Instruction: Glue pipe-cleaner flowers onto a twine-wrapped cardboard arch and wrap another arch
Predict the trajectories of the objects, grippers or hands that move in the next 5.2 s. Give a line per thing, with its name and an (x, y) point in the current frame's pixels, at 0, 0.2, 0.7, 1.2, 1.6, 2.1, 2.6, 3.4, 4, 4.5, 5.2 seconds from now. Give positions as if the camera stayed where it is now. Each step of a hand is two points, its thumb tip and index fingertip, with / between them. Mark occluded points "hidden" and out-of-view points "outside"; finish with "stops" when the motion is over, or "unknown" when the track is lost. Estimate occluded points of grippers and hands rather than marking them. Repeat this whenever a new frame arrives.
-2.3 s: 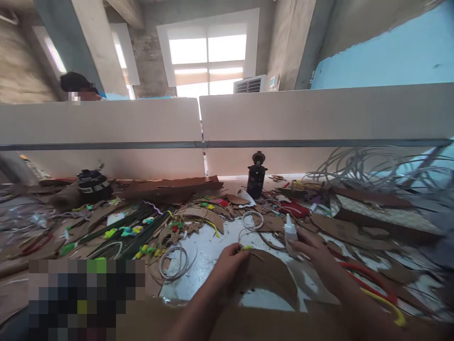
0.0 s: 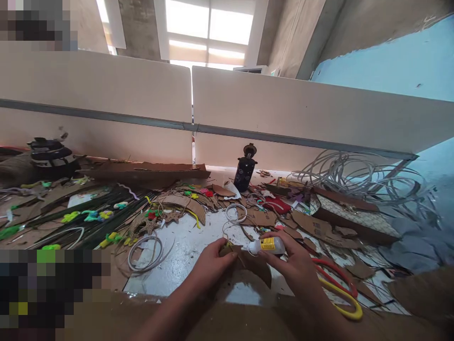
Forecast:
thin jute twine strand: (238, 251) (237, 253) (240, 258) stops
left hand: (237, 256)/(239, 251) (236, 258)/(239, 251) (237, 259)/(238, 255) (237, 259)/(239, 257) (237, 260)/(238, 259) (235, 260)/(236, 259) (237, 260)/(239, 257) (236, 261)/(238, 258) stops
right hand: (258, 249)/(262, 243) (258, 251)/(261, 244) (258, 251)/(260, 246) (258, 251)/(261, 247) (258, 251)/(261, 246) (258, 251)/(262, 249) (260, 252)/(263, 250) (259, 251)/(262, 252) (259, 250)/(264, 253) (259, 251)/(264, 254) (259, 252)/(262, 249)

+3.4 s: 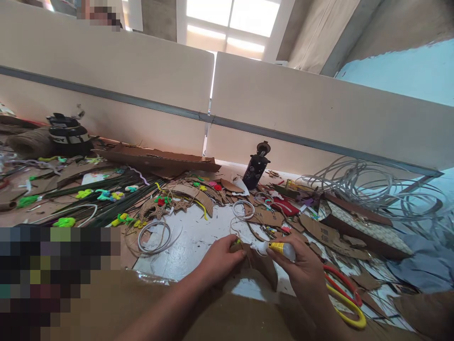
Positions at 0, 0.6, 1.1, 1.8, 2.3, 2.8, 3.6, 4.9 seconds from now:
right hand: (269, 247)/(272, 249) (269, 247)/(273, 250) (270, 248)/(273, 252) (269, 249)/(271, 247) (266, 250)/(267, 242) (269, 249)/(271, 238) (270, 248)/(272, 239) (270, 249)/(271, 245)

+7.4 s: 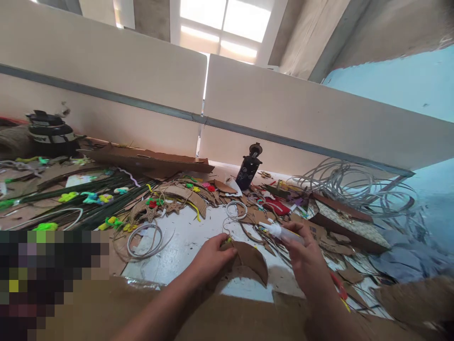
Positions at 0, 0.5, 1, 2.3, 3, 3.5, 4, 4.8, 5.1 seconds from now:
small white glue bottle with yellow label: (284, 234) (271, 249) (271, 250) (270, 250) (279, 229) (226, 211) (220, 210) stops
right hand: (282, 233)/(286, 227) (262, 249)/(263, 241) (261, 250)/(263, 244) (261, 249)/(263, 244) (286, 228)/(278, 220) (222, 213)/(226, 202) (219, 217)/(218, 204) (244, 260)/(250, 262) (248, 254)/(250, 260)

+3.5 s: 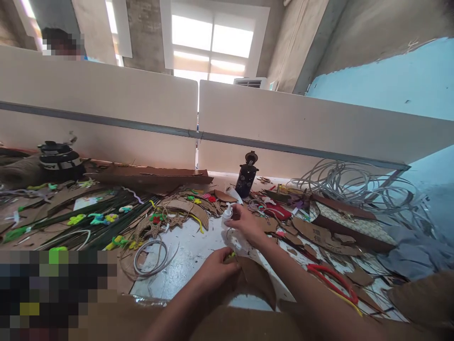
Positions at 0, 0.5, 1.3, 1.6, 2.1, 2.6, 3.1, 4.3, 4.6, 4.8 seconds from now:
crescent-shaped cardboard arch: (248, 272) (249, 273) (245, 264) (246, 262) (248, 265) (253, 264) (251, 264) (252, 265) (251, 263) (248, 263)
thin jute twine strand: hidden hidden (243, 258) (244, 257) (246, 257) (251, 253) (251, 252) (253, 253) (251, 255) (250, 256)
left hand: (243, 269)/(246, 260) (244, 267)/(247, 258) (245, 257)/(239, 251) (246, 257)/(241, 251) (249, 256)/(243, 253) (250, 255)/(243, 252) (247, 250)/(239, 256) stops
right hand: (225, 223)/(227, 212) (222, 227)/(221, 214) (249, 270)/(255, 271) (253, 263)/(255, 269) (259, 261)/(258, 269) (267, 254)/(262, 258) (264, 254)/(260, 258) (264, 255)/(264, 257) (264, 255)/(264, 253) (257, 265)/(262, 263)

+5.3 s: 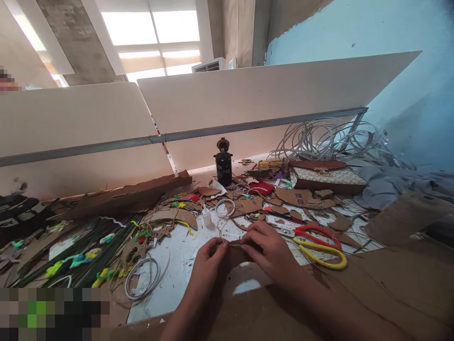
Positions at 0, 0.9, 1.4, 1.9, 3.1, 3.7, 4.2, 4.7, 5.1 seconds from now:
left hand: (230, 242)/(229, 248) (231, 243)/(232, 250) (233, 244)/(233, 251) (232, 244)/(234, 251) (234, 247)/(232, 251) stops

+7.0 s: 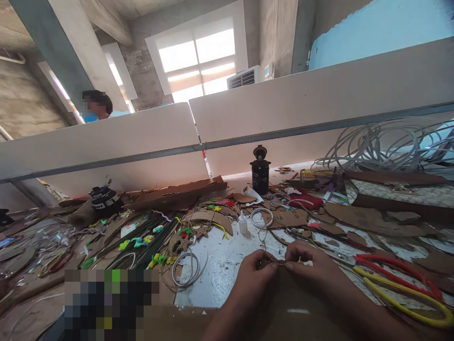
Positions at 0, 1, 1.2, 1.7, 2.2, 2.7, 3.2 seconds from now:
crescent-shaped cardboard arch: (282, 280) (262, 258) (247, 246) (254, 250) (272, 260) (276, 263) (278, 265)
thin jute twine strand: (281, 262) (274, 231) (275, 225) (276, 232) (276, 238) (278, 244) (280, 246)
left hand: (278, 268)/(278, 268) (259, 245)/(254, 244) (244, 235)/(240, 235) (250, 240)/(245, 241) (267, 253)/(262, 252) (269, 267)/(268, 255) (266, 275)/(269, 260)
right hand: (286, 262)/(289, 266) (297, 223)/(289, 224) (320, 214)/(317, 215) (305, 230)/(305, 233) (290, 244)/(289, 247) (297, 244)/(291, 243) (298, 246)/(293, 245)

